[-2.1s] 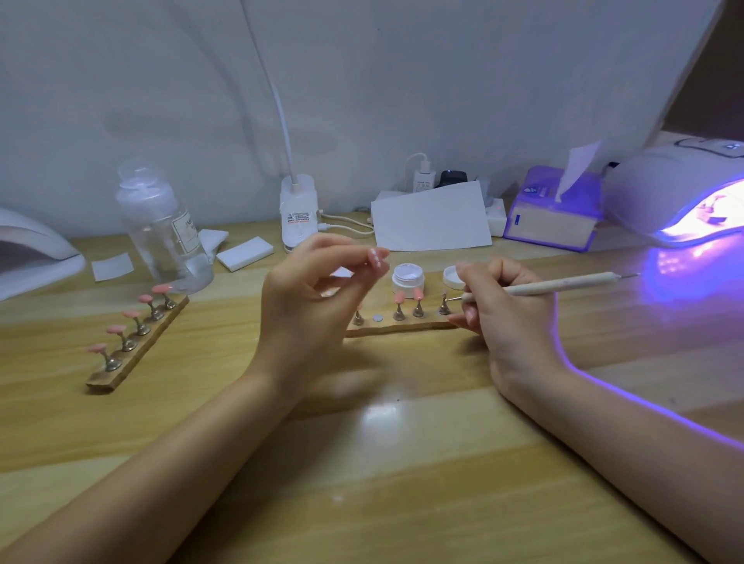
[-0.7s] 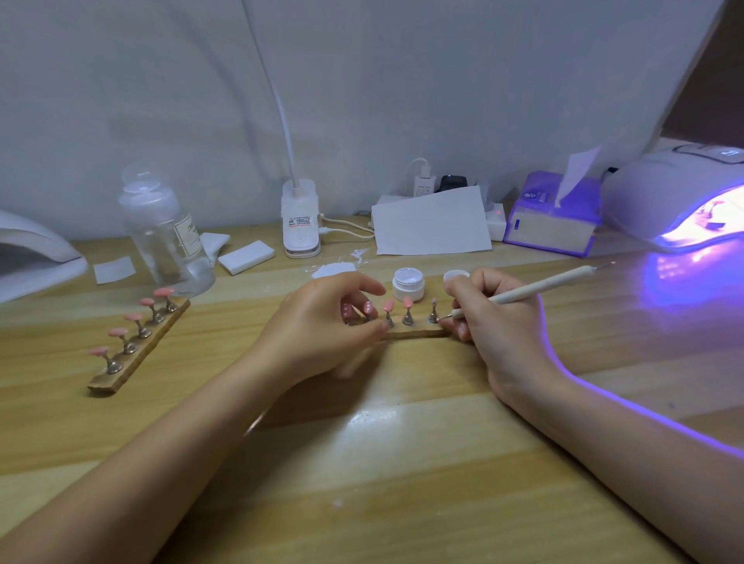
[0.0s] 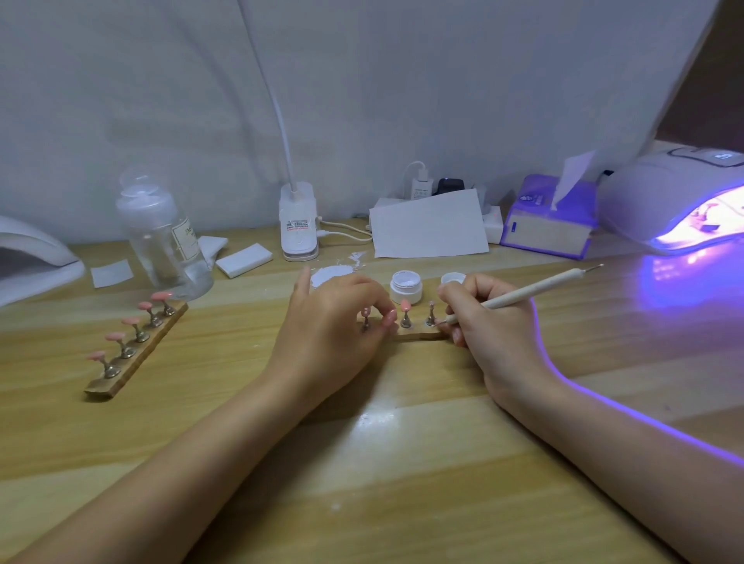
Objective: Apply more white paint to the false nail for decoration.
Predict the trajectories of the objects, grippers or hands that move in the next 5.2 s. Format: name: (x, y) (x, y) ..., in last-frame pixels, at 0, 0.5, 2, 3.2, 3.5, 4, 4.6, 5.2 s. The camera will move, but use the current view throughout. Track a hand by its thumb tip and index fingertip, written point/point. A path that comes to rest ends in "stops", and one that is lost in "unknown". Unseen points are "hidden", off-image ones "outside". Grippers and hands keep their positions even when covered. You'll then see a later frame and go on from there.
white dotting tool: (517, 295) (551, 296) (484, 219) (515, 298) stops
pink false nail on metal stand: (389, 315) (431, 347) (418, 341) (424, 348) stops
left hand: (392, 310)/(393, 317) (435, 358)/(447, 346) (430, 354)/(440, 346) (423, 350)/(437, 341) stops
right hand: (439, 287)/(463, 315) (473, 254)/(476, 299) (414, 195)/(422, 238) (419, 306)/(455, 329) (421, 307)/(455, 328) (420, 307)/(454, 331) (422, 306)/(455, 328) (424, 312)/(459, 338)

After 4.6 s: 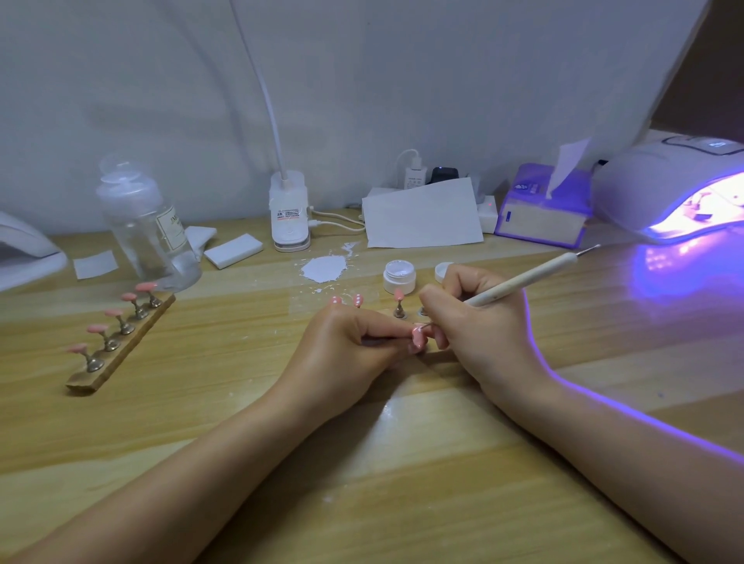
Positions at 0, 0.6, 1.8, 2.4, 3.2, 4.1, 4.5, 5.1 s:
white dotting tool: (511, 285) (507, 284) (507, 284) (506, 285) (504, 283) (526, 297) (510, 299) (506, 297)
pink false nail on metal stand: (417, 336) (418, 335) (417, 336) (417, 335) (417, 334) (408, 318) stops
left hand: (420, 340)/(433, 330) (422, 338)/(433, 331) (422, 336)/(434, 326) (422, 338)/(435, 331) (422, 335)/(433, 332) (420, 324)/(429, 324) (417, 328)/(432, 320) (420, 331)/(432, 321)
right hand: (416, 294)/(450, 316) (417, 301)/(453, 326) (416, 298)/(453, 325) (416, 299)/(452, 326) (415, 299)/(450, 329) (421, 268)/(443, 265) (412, 297)/(457, 309) (412, 298)/(455, 311)

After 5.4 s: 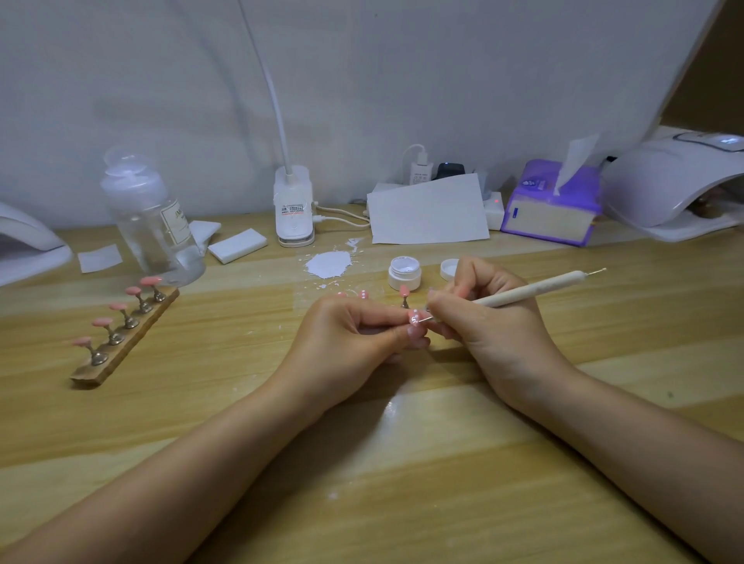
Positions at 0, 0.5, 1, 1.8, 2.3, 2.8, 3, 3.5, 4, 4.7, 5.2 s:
white dotting tool: (513, 295) (514, 294) (489, 203) (531, 246) (519, 289) (513, 288) (512, 288) (511, 288) (512, 288) stops
right hand: (418, 298)/(464, 308) (421, 300)/(463, 311) (415, 221)/(449, 226) (425, 211)/(450, 233) (418, 292)/(458, 309) (412, 296)/(453, 315) (413, 294)/(454, 313) (412, 294)/(450, 312) (415, 293)/(453, 312) (416, 290)/(457, 310) (420, 289)/(455, 305)

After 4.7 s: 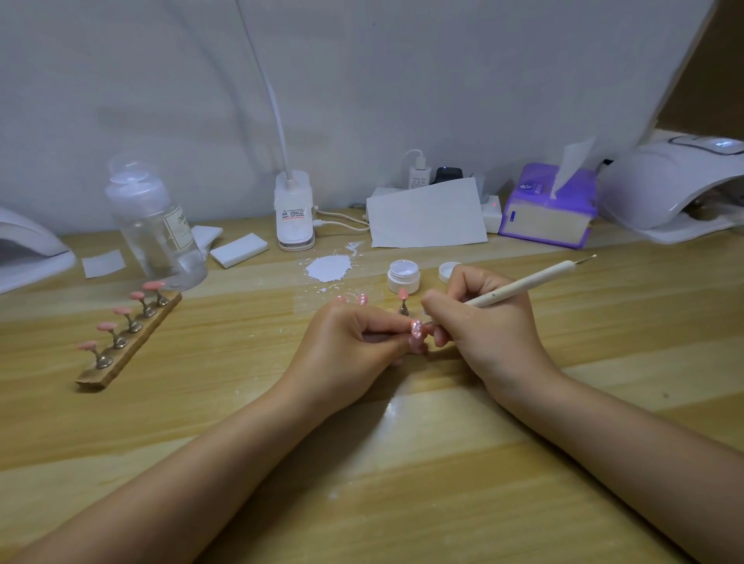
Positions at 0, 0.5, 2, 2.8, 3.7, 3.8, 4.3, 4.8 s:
white dotting tool: (509, 290) (513, 288) (548, 295) (542, 299) (537, 292) (535, 288) (510, 294) (512, 291)
wooden nail stand holder: (428, 319) (428, 319) (428, 319) (428, 319) (394, 322) (389, 321) (395, 322) (382, 323)
pink false nail on metal stand: (417, 330) (418, 332) (423, 322) (391, 294) (368, 296) stops
left hand: (424, 337)/(439, 325) (423, 338)/(438, 324) (430, 329)/(437, 308) (400, 299)/(399, 275) (398, 320)/(386, 269) (389, 321)/(381, 278) (399, 304)/(391, 290) (406, 306)/(407, 308)
right hand: (414, 294)/(454, 313) (418, 292)/(452, 307) (480, 229)/(461, 278) (456, 233)/(444, 289) (484, 230)/(459, 261) (487, 229)/(460, 265) (457, 242)/(428, 291) (459, 243)/(432, 287)

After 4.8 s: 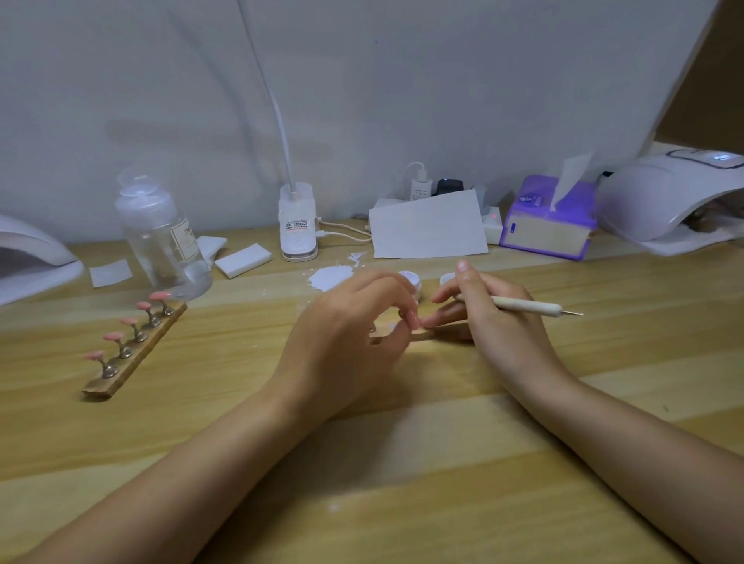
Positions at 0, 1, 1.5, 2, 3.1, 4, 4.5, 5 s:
white dotting tool: (511, 303) (465, 241) (448, 247) (448, 248) (518, 303) (511, 304) stops
wooden nail stand holder: (384, 335) (417, 329) stops
pink false nail on metal stand: (412, 320) (419, 348) stops
left hand: (407, 318)/(408, 320) (430, 356)/(432, 358) (426, 357)/(431, 360) (427, 356)/(434, 360) stops
right hand: (459, 255)/(433, 299) (429, 215)/(448, 258) (409, 236)/(434, 268) (410, 236)/(433, 266) (417, 287)/(462, 319) (419, 305)/(456, 320) stops

